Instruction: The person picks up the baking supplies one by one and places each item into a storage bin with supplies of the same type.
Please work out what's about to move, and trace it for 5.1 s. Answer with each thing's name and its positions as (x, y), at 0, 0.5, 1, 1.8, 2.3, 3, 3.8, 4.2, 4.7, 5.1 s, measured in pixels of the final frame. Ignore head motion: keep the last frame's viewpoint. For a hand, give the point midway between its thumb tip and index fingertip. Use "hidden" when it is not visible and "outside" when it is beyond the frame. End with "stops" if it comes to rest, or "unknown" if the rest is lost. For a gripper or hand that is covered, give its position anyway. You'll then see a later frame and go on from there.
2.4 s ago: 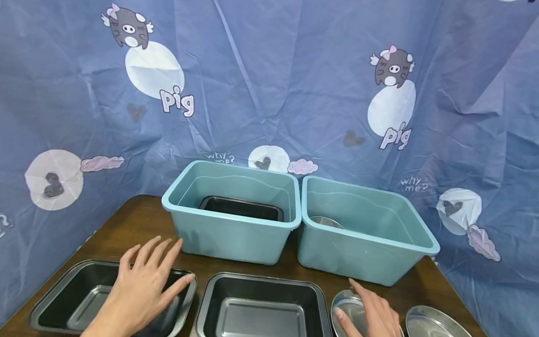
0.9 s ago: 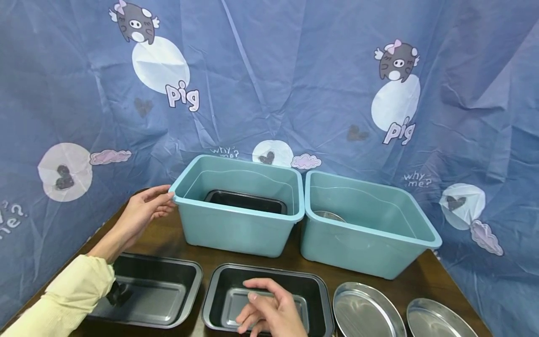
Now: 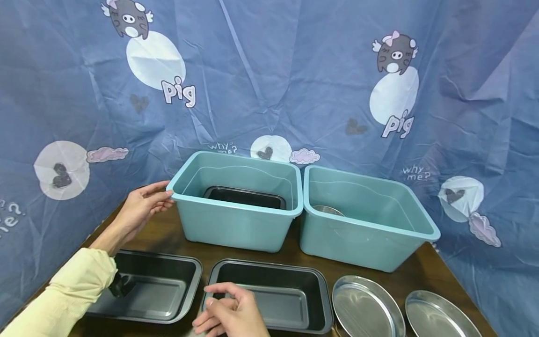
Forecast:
dark metal loaf pan: (136, 287) (136, 287) (136, 287) (136, 287) (136, 287) (137, 287) (142, 284) (151, 278) (164, 273) (174, 272)
dark metal loaf pan: (268, 296) (268, 296) (268, 296) (272, 292) (275, 290) (282, 293) stops
right hand: (204, 287) (194, 293) (193, 294) (191, 297) (191, 292) (185, 294) (193, 278) (200, 273) (209, 265) (217, 263)

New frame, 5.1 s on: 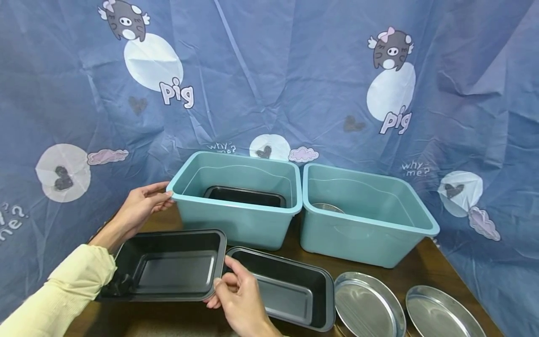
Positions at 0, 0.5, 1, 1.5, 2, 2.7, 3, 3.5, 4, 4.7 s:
dark metal loaf pan: (164, 266) (173, 265) (184, 262) (205, 263) (222, 256) (236, 247) (241, 239) (245, 222) (246, 209) (247, 195)
right hand: (217, 261) (228, 261) (244, 258) (263, 259) (281, 257) (298, 251) (303, 246) (305, 232) (307, 221) (305, 207)

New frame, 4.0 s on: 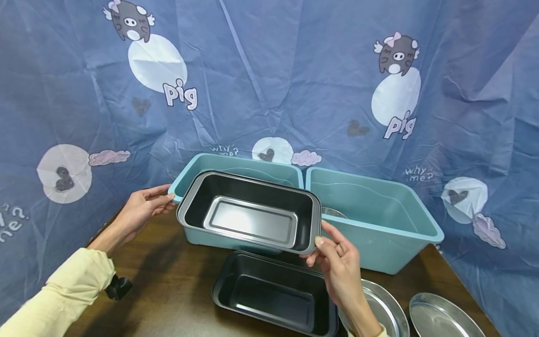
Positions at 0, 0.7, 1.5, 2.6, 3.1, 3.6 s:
dark metal loaf pan: (250, 213) (251, 198) (245, 185) (247, 181) (250, 188) (258, 192)
right hand: (311, 225) (309, 211) (301, 197) (291, 185) (288, 185) (280, 185)

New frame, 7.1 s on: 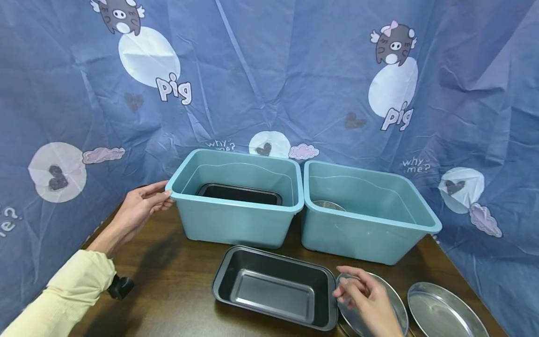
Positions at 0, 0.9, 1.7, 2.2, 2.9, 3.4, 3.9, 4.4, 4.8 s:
dark metal loaf pan: (275, 286) (275, 286) (275, 286) (276, 286) (277, 283) (280, 283) (284, 274) (285, 267) (284, 260)
right hand: (334, 268) (339, 293) (329, 302) (323, 306) (333, 292) (336, 287) (340, 282) (343, 271) (342, 264)

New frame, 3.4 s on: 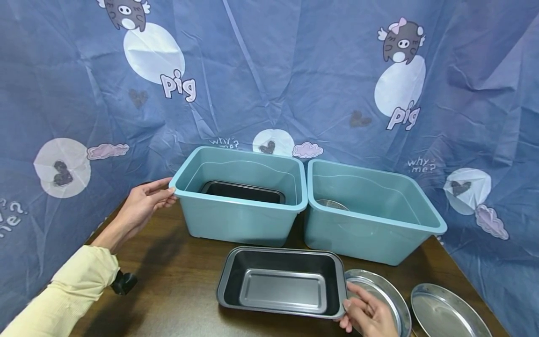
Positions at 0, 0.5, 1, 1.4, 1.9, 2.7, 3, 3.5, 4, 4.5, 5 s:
dark metal loaf pan: (283, 282) (287, 273) (288, 266) (287, 259) (286, 245) (287, 222) (286, 212) (283, 193) (280, 184) (277, 179) (269, 177)
right hand: (339, 287) (343, 282) (346, 271) (346, 264) (350, 254) (348, 234) (347, 226) (341, 211) (334, 202) (327, 194) (318, 188)

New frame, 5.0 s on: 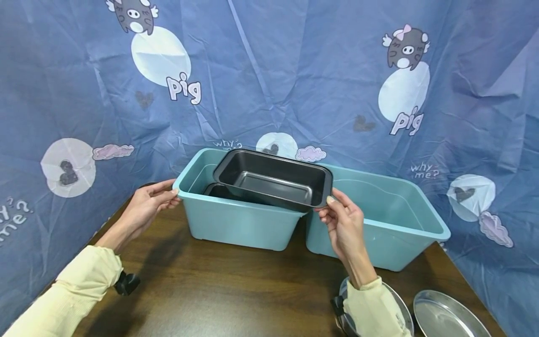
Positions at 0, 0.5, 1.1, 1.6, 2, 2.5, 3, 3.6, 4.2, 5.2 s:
dark metal loaf pan: (273, 180) (264, 179) (256, 185) (255, 191) (242, 195) stops
left hand: (181, 184) (181, 185) (181, 185) (181, 185) (181, 185) (181, 185) (181, 185) (180, 185) (182, 199) (258, 241)
right hand: (321, 191) (311, 186) (297, 183) (290, 186) (291, 186) (299, 194) (307, 198) (318, 203) (335, 210) (379, 219)

